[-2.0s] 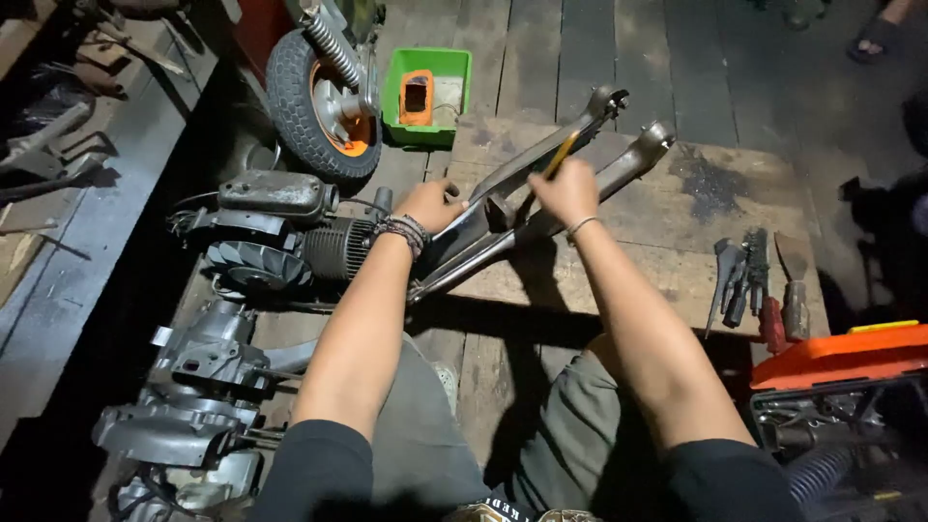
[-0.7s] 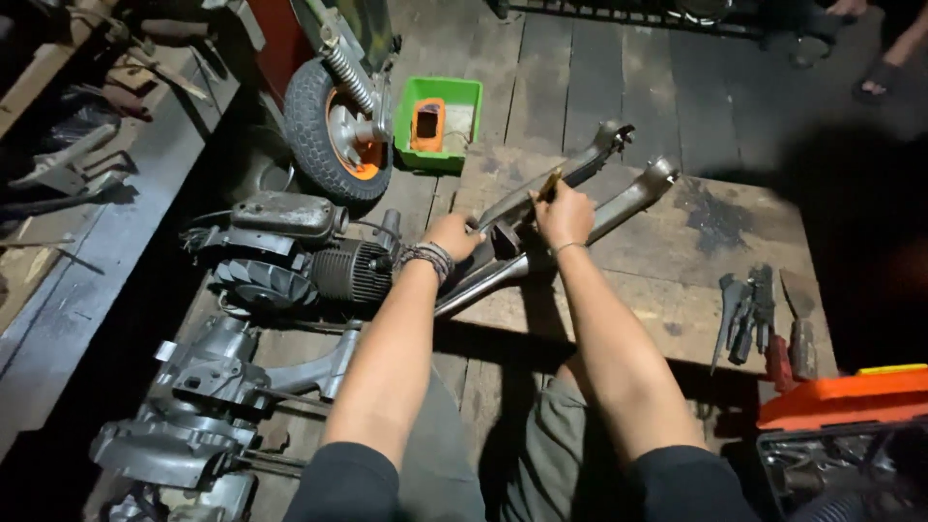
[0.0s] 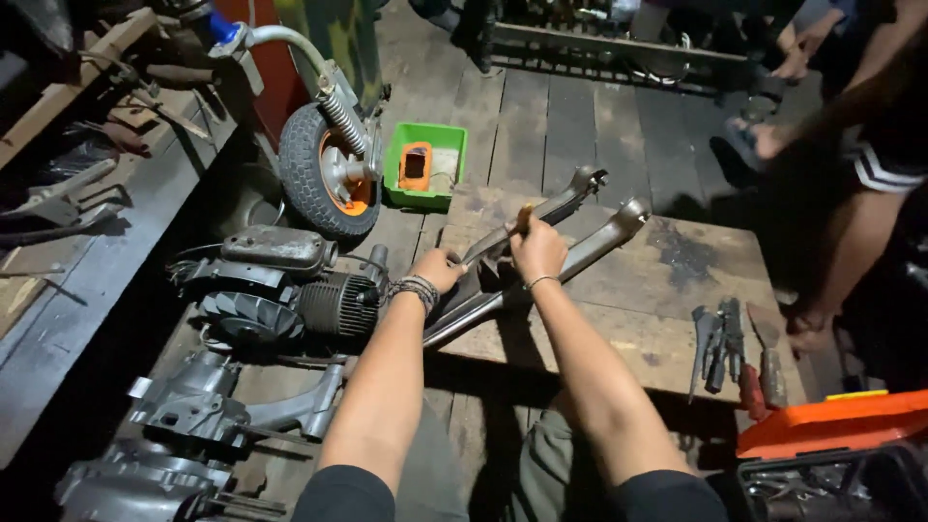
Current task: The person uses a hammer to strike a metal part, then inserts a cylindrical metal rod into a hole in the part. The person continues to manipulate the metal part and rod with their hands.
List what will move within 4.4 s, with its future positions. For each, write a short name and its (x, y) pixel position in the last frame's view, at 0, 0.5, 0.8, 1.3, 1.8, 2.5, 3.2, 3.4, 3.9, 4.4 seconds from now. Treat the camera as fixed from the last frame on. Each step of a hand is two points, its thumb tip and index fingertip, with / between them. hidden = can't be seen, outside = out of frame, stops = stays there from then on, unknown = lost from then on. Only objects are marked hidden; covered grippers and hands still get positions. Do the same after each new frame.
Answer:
yellow-handled brush: (522, 225) (514, 228) (549, 219) (516, 230) (529, 222) (527, 225) (521, 228) (533, 226) (546, 244) (555, 227)
left hand: (465, 265)/(455, 262) (470, 261)/(462, 250) (478, 257)/(471, 246) (460, 259)/(457, 246) (454, 260)/(451, 251) (468, 259)/(464, 252) (456, 260)/(456, 252) (464, 260)/(462, 253) (480, 264)/(469, 253) (462, 266)/(461, 255)
right hand: (514, 233)/(525, 234) (507, 223)/(518, 231) (524, 221)/(537, 236) (504, 237)/(519, 238) (520, 225)/(537, 228) (511, 232)/(526, 236) (509, 237)/(525, 241) (518, 232)/(532, 239) (536, 260)/(544, 256) (533, 231)/(549, 235)

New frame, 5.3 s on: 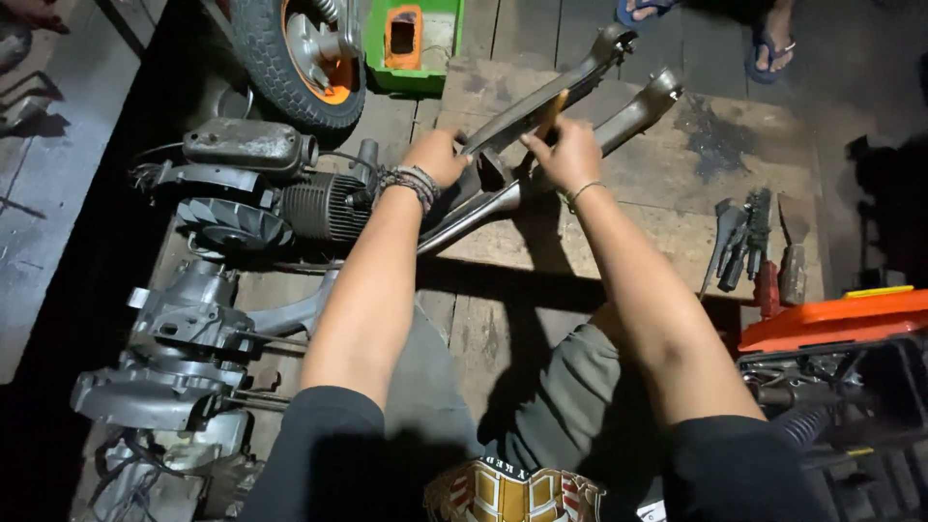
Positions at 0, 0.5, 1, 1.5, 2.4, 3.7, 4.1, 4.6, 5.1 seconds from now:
yellow-handled brush: (548, 120) (545, 125) (514, 160) (552, 126) (534, 138) (637, 128) (689, 149) (747, 176) (720, 167)
left hand: (469, 154)/(463, 140) (478, 165)/(465, 152) (476, 167)/(469, 155) (468, 169)/(460, 160) (464, 165)/(458, 150) (455, 190)/(424, 173) (511, 199)/(473, 129) (514, 209)/(490, 121) (516, 219)/(509, 131)
right hand: (529, 137)/(543, 133) (537, 135)/(538, 135) (510, 161)/(514, 147) (531, 140)/(540, 130) (512, 144)/(517, 140) (627, 115)/(631, 111) (679, 141)/(681, 132) (735, 165)/(741, 166) (706, 157)/(713, 155)

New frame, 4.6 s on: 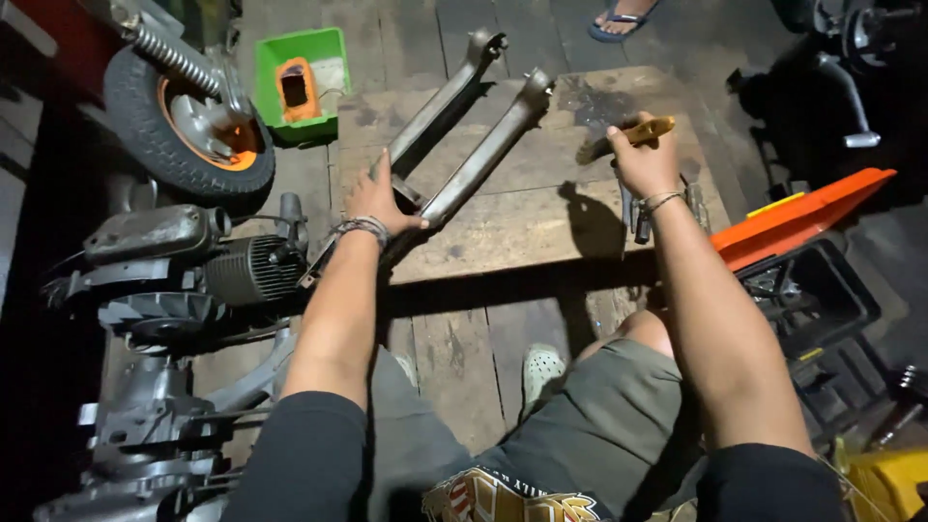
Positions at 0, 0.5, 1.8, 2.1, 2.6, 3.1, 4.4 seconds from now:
silver forked metal swingarm: (432, 200) (427, 194) (445, 166) (449, 167) (438, 191) (448, 185) (437, 188)
yellow-handled brush: (626, 136) (599, 135) (476, 181) (523, 136) (474, 165) (471, 126) (449, 169)
left hand: (429, 224)/(382, 148) (436, 232)/(400, 153) (440, 230)/(413, 186) stops
right hand: (613, 130)/(619, 129) (584, 130)/(591, 126) (488, 199)/(459, 165) (487, 143)/(498, 144) (444, 175)/(449, 167) (447, 132)/(457, 128) (437, 188)/(448, 171)

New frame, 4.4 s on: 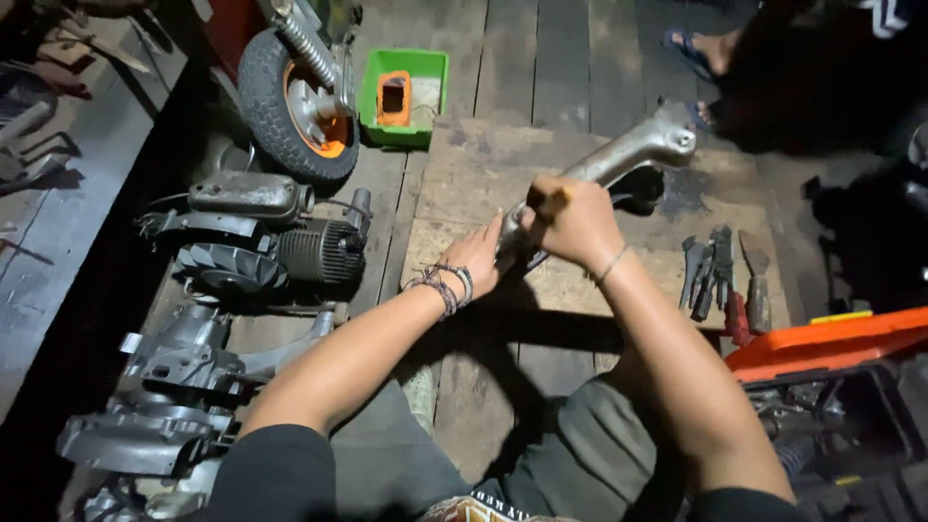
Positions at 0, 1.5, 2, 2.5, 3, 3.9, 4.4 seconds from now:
yellow-handled brush: (542, 206) (534, 206) (540, 218) (609, 178) (547, 205) (545, 199) (579, 179)
left hand: (494, 266)/(500, 214) (521, 260)/(508, 222) (506, 261)/(501, 228) (521, 255)/(502, 219) stops
right hand: (527, 220)/(540, 207) (536, 206)/(546, 200) (520, 221)/(526, 216) (571, 183)/(581, 189) (532, 195)/(537, 206) (517, 213)/(524, 204) (549, 175)/(554, 178)

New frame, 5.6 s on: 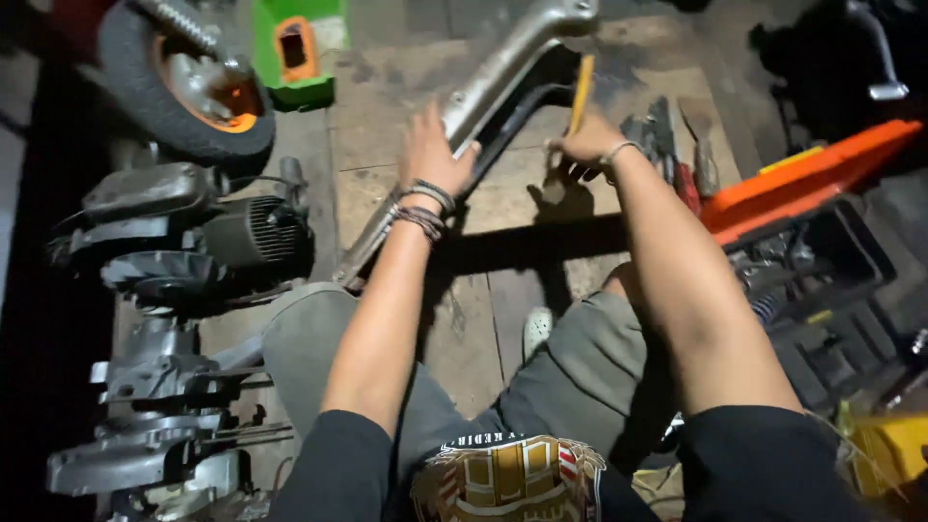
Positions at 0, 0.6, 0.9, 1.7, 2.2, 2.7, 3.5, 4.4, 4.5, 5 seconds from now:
silver forked metal swingarm: (461, 128) (469, 106) (477, 102) (462, 126) (450, 131) (447, 136) (452, 134) (453, 133) (453, 129) (448, 138)
yellow-handled brush: (576, 116) (495, 181) stops
black-handled screwdriver: (652, 145) (652, 145) (652, 145) (610, 103) (500, 100) (477, 128) (483, 82) (460, 138) stops
left hand: (475, 142)/(432, 98) (463, 141)/(439, 74) (465, 144)/(446, 96) (450, 145)/(435, 127) (426, 131)/(417, 122) (409, 109)/(401, 114) (434, 152)/(427, 131) (440, 171)/(425, 146) stops
right hand: (545, 142)/(558, 153) (582, 169)/(586, 171) (638, 177)/(663, 169) (597, 120)/(612, 100) (527, 115)/(507, 104) (507, 126)/(495, 126) (481, 71)/(496, 67) (445, 143)/(453, 128) (444, 140)/(453, 130) (449, 152)/(451, 122)

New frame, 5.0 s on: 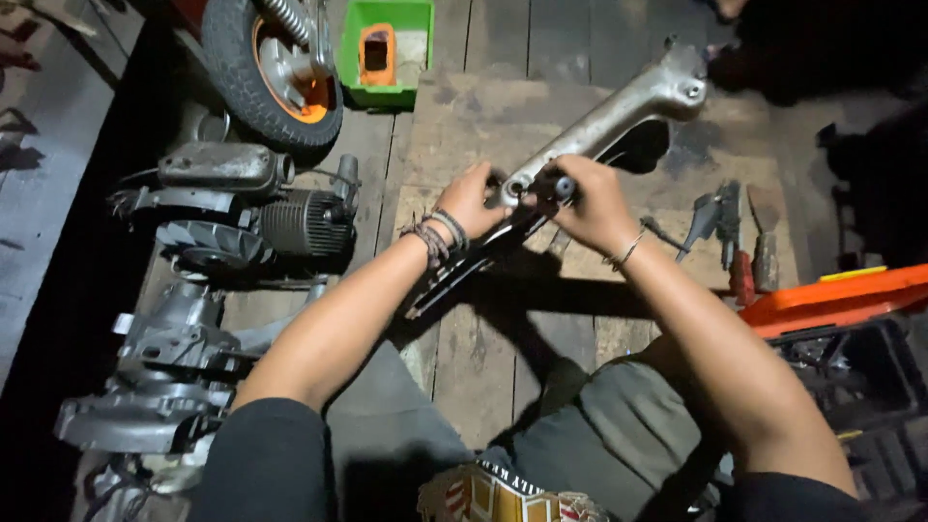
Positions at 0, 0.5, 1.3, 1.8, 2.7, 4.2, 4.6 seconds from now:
silver forked metal swingarm: (525, 181) (529, 181) (514, 194) (512, 193) (512, 195) (521, 184) (527, 181)
black-handled screwdriver: (548, 188) (567, 176) (524, 175) (514, 172) (520, 171) (544, 150) (562, 152)
left hand: (513, 210)/(498, 180) (511, 210)/(502, 181) (501, 209)/(502, 180) (500, 210)/(502, 182) (492, 214)/(499, 180) (506, 211)/(504, 180) (508, 211)/(505, 181)
right hand: (531, 199)/(543, 173) (547, 177)/(552, 168) (521, 187)/(531, 174) (516, 187)/(527, 169) (520, 180)/(531, 168) (524, 149)/(543, 144) (539, 149)/(564, 145)

